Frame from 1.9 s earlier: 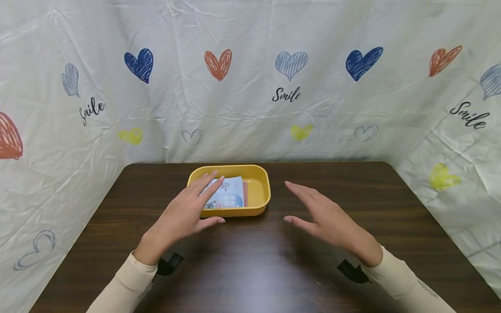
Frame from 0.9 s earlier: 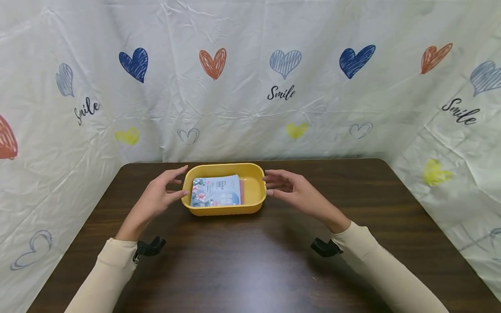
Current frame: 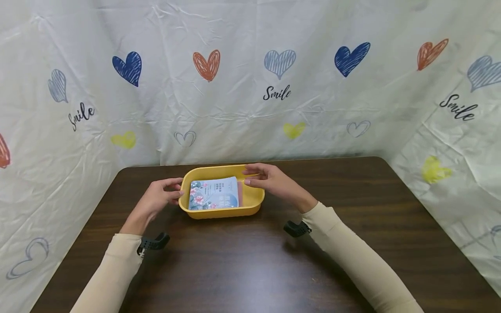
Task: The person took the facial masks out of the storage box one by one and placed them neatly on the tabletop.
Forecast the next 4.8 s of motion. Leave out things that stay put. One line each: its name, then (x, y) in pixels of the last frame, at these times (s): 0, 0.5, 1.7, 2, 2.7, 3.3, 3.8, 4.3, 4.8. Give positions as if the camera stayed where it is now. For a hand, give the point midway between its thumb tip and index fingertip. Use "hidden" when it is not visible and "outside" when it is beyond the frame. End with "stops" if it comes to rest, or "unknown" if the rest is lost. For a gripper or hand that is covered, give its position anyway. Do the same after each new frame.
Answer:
blue floral facial mask packet: (214, 194) (214, 194) (214, 194) (214, 194) (214, 194) (213, 193) (214, 192) (222, 187) (240, 178)
right hand: (251, 176) (240, 174) (233, 177) (233, 178) (236, 178) (233, 186) (235, 187) (243, 177) (261, 171)

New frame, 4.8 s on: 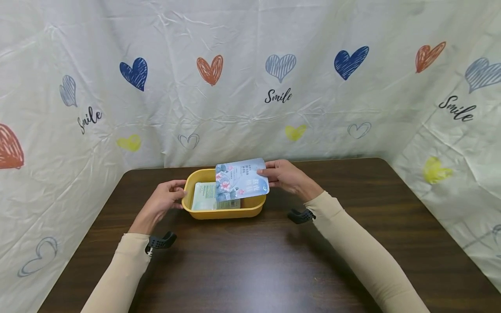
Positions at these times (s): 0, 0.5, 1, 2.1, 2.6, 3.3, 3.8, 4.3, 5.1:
blue floral facial mask packet: (242, 179) (263, 174) (283, 171) (290, 182) (286, 183) stops
right hand: (263, 172) (285, 167) (306, 165) (311, 175) (309, 175) (309, 170) (288, 168) (272, 167) (250, 172)

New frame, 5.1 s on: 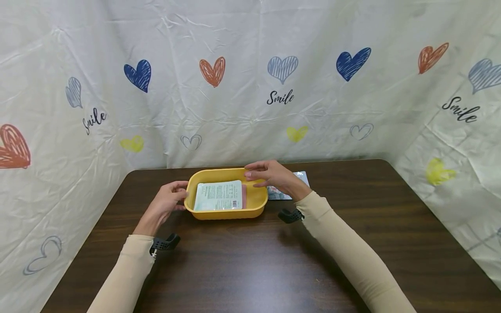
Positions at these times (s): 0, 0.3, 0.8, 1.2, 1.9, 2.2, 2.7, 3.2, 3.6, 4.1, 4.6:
pale green facial mask packet: (218, 196) (218, 196) (218, 196) (218, 196) (218, 195) (218, 196) (217, 195) (219, 193) (224, 189) (230, 188) (237, 187)
right hand: (252, 172) (247, 174) (238, 177) (237, 176) (238, 179) (236, 183) (235, 192) (237, 187) (241, 183) (246, 180) (258, 179)

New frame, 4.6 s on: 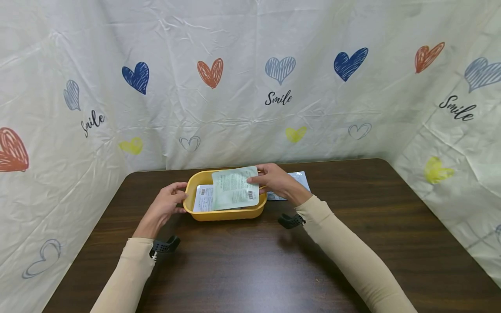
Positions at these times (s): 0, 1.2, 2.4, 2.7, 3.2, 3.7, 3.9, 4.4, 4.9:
pale green facial mask packet: (236, 188) (267, 178) (307, 175) (315, 175) (328, 176) (333, 178) stops
right hand: (256, 180) (286, 168) (328, 166) (337, 166) (350, 167) (356, 170) stops

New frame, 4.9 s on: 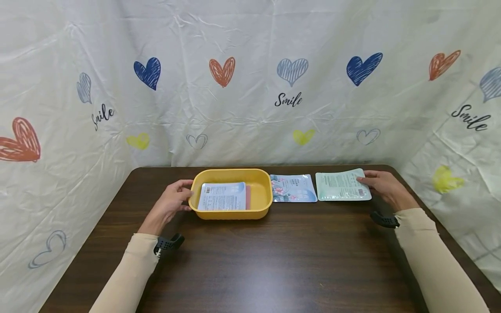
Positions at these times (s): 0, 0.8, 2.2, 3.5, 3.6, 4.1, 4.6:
right hand: (365, 177) (359, 171) (286, 165) (245, 174) (244, 175) (240, 182) (241, 180)

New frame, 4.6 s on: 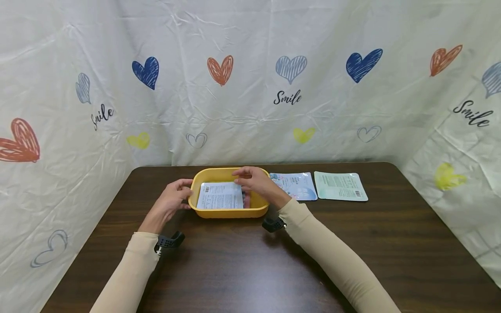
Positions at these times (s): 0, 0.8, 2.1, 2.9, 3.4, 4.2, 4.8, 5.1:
pale blue facial mask packet with printed text: (221, 196) (219, 196) (224, 190) (243, 183) (259, 180) (283, 185) (298, 194) (304, 199)
right hand: (240, 179) (243, 181) (244, 183) (264, 175) (283, 174) (308, 180) (322, 186) (327, 192)

